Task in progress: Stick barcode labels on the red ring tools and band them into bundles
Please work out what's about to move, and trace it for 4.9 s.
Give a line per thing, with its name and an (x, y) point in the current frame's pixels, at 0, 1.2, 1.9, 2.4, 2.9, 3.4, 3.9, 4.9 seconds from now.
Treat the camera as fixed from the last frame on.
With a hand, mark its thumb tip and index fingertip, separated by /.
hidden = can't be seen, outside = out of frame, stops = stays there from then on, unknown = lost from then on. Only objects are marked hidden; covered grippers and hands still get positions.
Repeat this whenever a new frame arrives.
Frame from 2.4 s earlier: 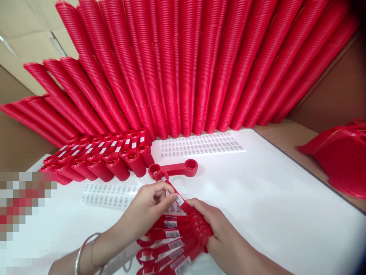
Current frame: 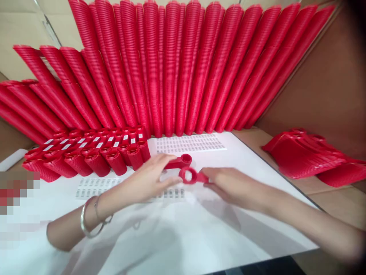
bundle of red ring tools: (201, 178) (223, 160) stops
bundle of red ring tools: (173, 161) (167, 160) (169, 163) (176, 165) (168, 180) (167, 181) (165, 185) (165, 186)
barcode label sheet: (130, 190) (130, 190) (130, 190) (130, 190) (125, 202) (128, 200) stops
left hand: (181, 178)/(180, 160) (158, 171)/(163, 154) (161, 156)/(159, 154) (151, 170)/(152, 166) (155, 192)/(159, 190) (160, 183)/(156, 192) (163, 182)/(158, 192) (167, 181)/(158, 187)
right hand: (208, 184)/(208, 186) (179, 164)/(180, 164) (178, 172)/(175, 172) (191, 183)/(181, 182) (182, 195)/(177, 195) (186, 196)/(180, 197) (184, 201)/(179, 201) (181, 202)/(177, 202)

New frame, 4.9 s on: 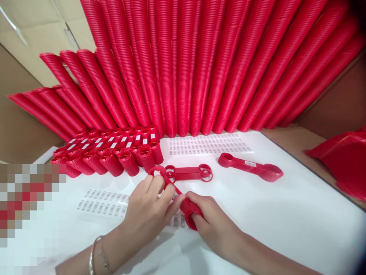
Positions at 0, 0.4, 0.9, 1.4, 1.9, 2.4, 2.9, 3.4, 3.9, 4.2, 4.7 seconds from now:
bundle of red ring tools: (177, 196) (179, 194) (171, 208) (176, 202) (177, 204) (178, 200) (179, 202) (178, 204) (176, 205) (175, 199) (173, 205)
barcode label sheet: (135, 209) (135, 209) (135, 209) (127, 219) (126, 223) (141, 208) (141, 208) (141, 208) (141, 208) (141, 208) (139, 210)
left hand: (179, 191)/(169, 195) (155, 172)/(158, 167) (150, 201)/(146, 210) (160, 201)/(163, 206) (161, 204)/(162, 209) (168, 199)/(164, 210) (176, 188)/(172, 197) (179, 193)/(173, 192) (151, 173)/(156, 166) (146, 185)/(149, 189) (155, 202)/(160, 201)
right hand: (196, 215)/(191, 216) (199, 214)/(192, 215) (195, 225)/(181, 219) (200, 211)/(189, 209) (203, 210)/(192, 210) (204, 211)/(193, 209) (202, 214)/(193, 211) (199, 216)/(193, 216) (203, 218)/(190, 215) (200, 212)/(189, 210) (195, 215)/(184, 212)

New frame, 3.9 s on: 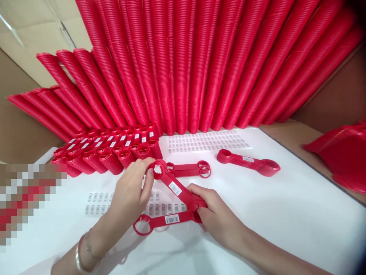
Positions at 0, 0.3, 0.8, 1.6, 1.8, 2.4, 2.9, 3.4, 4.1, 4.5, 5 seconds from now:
bundle of red ring tools: (174, 201) (174, 195) (172, 201) (172, 205) (171, 205) (168, 208) (169, 204) (172, 203) (171, 209) (170, 210) (167, 215)
barcode label sheet: (141, 204) (141, 204) (139, 207) (141, 205) (141, 205) (141, 205) (141, 205) (143, 205) (148, 201) stops
left hand: (150, 170)/(155, 164) (145, 182)/(148, 186) (155, 198)/(160, 197) (167, 187)/(164, 197) (168, 187)/(166, 197) (164, 177)/(154, 164) (151, 185)/(149, 195) (155, 192)/(155, 199) (167, 187)/(166, 196) (166, 191)/(167, 198) (155, 174)/(150, 166)
right hand: (201, 213)/(188, 210) (198, 207)/(188, 206) (194, 210)/(183, 207) (195, 213)/(184, 210) (194, 213)/(187, 211) (193, 219)/(180, 216) (194, 210)/(186, 209) (195, 208)/(184, 207) (194, 212)/(181, 210) (195, 215)/(183, 213) (195, 218)/(180, 215)

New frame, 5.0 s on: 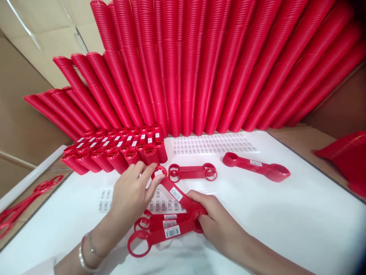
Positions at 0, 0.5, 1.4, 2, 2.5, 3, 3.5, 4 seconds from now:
bundle of red ring tools: (174, 215) (175, 205) (175, 210) (175, 212) (173, 215) (174, 207) (175, 206) (172, 212)
barcode label sheet: (154, 202) (154, 202) (154, 202) (154, 202) (154, 202) (154, 202) (161, 200) (166, 194)
left hand: (162, 175)/(157, 166) (157, 185)/(156, 193) (170, 186)/(169, 195) (173, 188)/(173, 195) (165, 176)/(159, 164) (156, 185)/(155, 190) (157, 189)/(157, 196) (171, 188)/(169, 194)
right hand: (202, 220)/(186, 216) (200, 212)/(189, 210) (199, 212)/(187, 211) (200, 216)/(186, 213) (200, 219)/(188, 217) (199, 210)/(188, 207) (200, 208)/(190, 207) (198, 216)/(185, 212)

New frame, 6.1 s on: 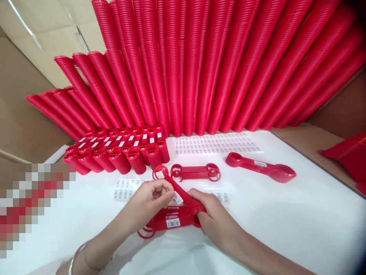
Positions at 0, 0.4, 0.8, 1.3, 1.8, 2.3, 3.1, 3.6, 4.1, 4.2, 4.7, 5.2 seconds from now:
bundle of red ring tools: (174, 213) (175, 215) (174, 216) (175, 218) (176, 209) (177, 206) (174, 220) (173, 223) (173, 230) (175, 230) (179, 233) (182, 236)
left hand: (177, 191)/(172, 200) (175, 188)/(173, 195) (176, 190)/(174, 197) (160, 173)/(162, 166) (157, 182)/(158, 178) (157, 182)/(153, 190) (178, 189)/(173, 198) (176, 188)/(174, 197) (180, 194)/(176, 176) (172, 189)/(170, 186) (169, 254)/(171, 223) (180, 234)/(182, 241)
right hand: (201, 216)/(188, 213) (202, 218)/(187, 214) (200, 218)/(188, 215) (203, 221)/(189, 219) (204, 215)/(191, 210) (204, 210)/(191, 207) (201, 219)/(192, 216) (202, 224)/(192, 220) (204, 226)/(192, 226) (206, 226)/(190, 225) (211, 230)/(194, 222) (193, 231)/(198, 240)

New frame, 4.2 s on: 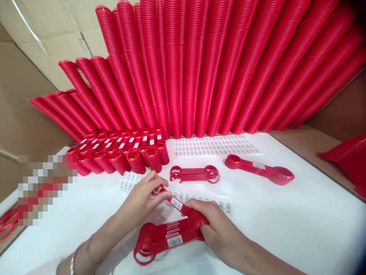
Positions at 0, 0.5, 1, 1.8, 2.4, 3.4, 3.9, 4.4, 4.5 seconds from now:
bundle of red ring tools: (173, 231) (178, 234) (181, 237) (261, 166) (265, 169) stops
bundle of red ring tools: (194, 174) (194, 174) (194, 174) (198, 174) (200, 172) (190, 169) (195, 168) (186, 180) (184, 183)
left hand: (171, 190)/(170, 188) (167, 255)/(170, 224) (179, 235)/(181, 242) (189, 178)/(192, 172) (188, 173)/(190, 177) (179, 172)/(182, 172) (186, 174)/(188, 161) (174, 164)/(174, 162) (174, 168)/(173, 168)
right hand: (205, 227)/(189, 226) (210, 231)/(193, 223) (192, 232)/(197, 242) (262, 163)/(261, 164) (246, 155)/(237, 142) (205, 177)/(204, 171) (213, 182)/(213, 181) (211, 197)/(196, 194) (210, 201)/(191, 195)

